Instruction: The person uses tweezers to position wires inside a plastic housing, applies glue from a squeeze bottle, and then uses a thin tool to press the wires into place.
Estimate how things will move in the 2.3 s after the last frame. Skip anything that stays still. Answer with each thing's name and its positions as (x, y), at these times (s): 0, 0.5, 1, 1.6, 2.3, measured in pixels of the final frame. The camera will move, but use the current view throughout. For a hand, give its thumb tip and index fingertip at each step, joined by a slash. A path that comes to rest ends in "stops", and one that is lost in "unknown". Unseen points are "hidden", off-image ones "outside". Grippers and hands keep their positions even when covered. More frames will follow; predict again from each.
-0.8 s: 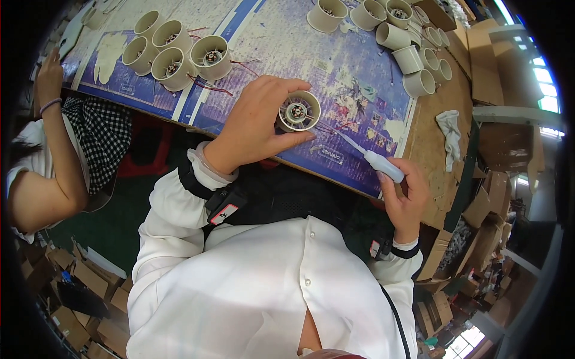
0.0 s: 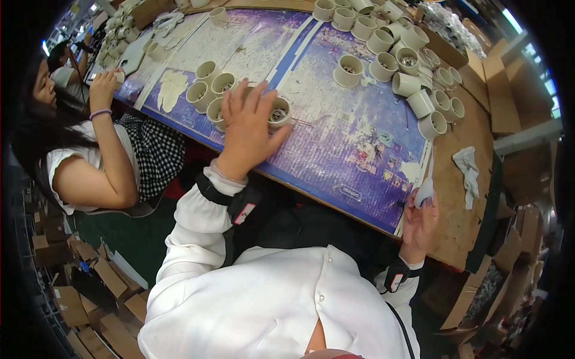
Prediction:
beige plastic housing with wires: (278, 112) (267, 103) (257, 94) stops
beige plastic housing with wires: (349, 71) (349, 71) (346, 74) (327, 148) (322, 158)
glue squeeze bottle: (425, 189) (422, 189) (424, 200) (410, 178) (414, 183)
left hand: (284, 128)/(274, 94) (297, 102)/(292, 66) (343, 87)/(345, 74) (318, 168)/(326, 131) (327, 175)/(332, 138)
right hand: (427, 199)/(421, 184) (423, 197)/(418, 177) (416, 203)/(422, 187) (400, 185)/(413, 173) (352, 173)/(354, 163)

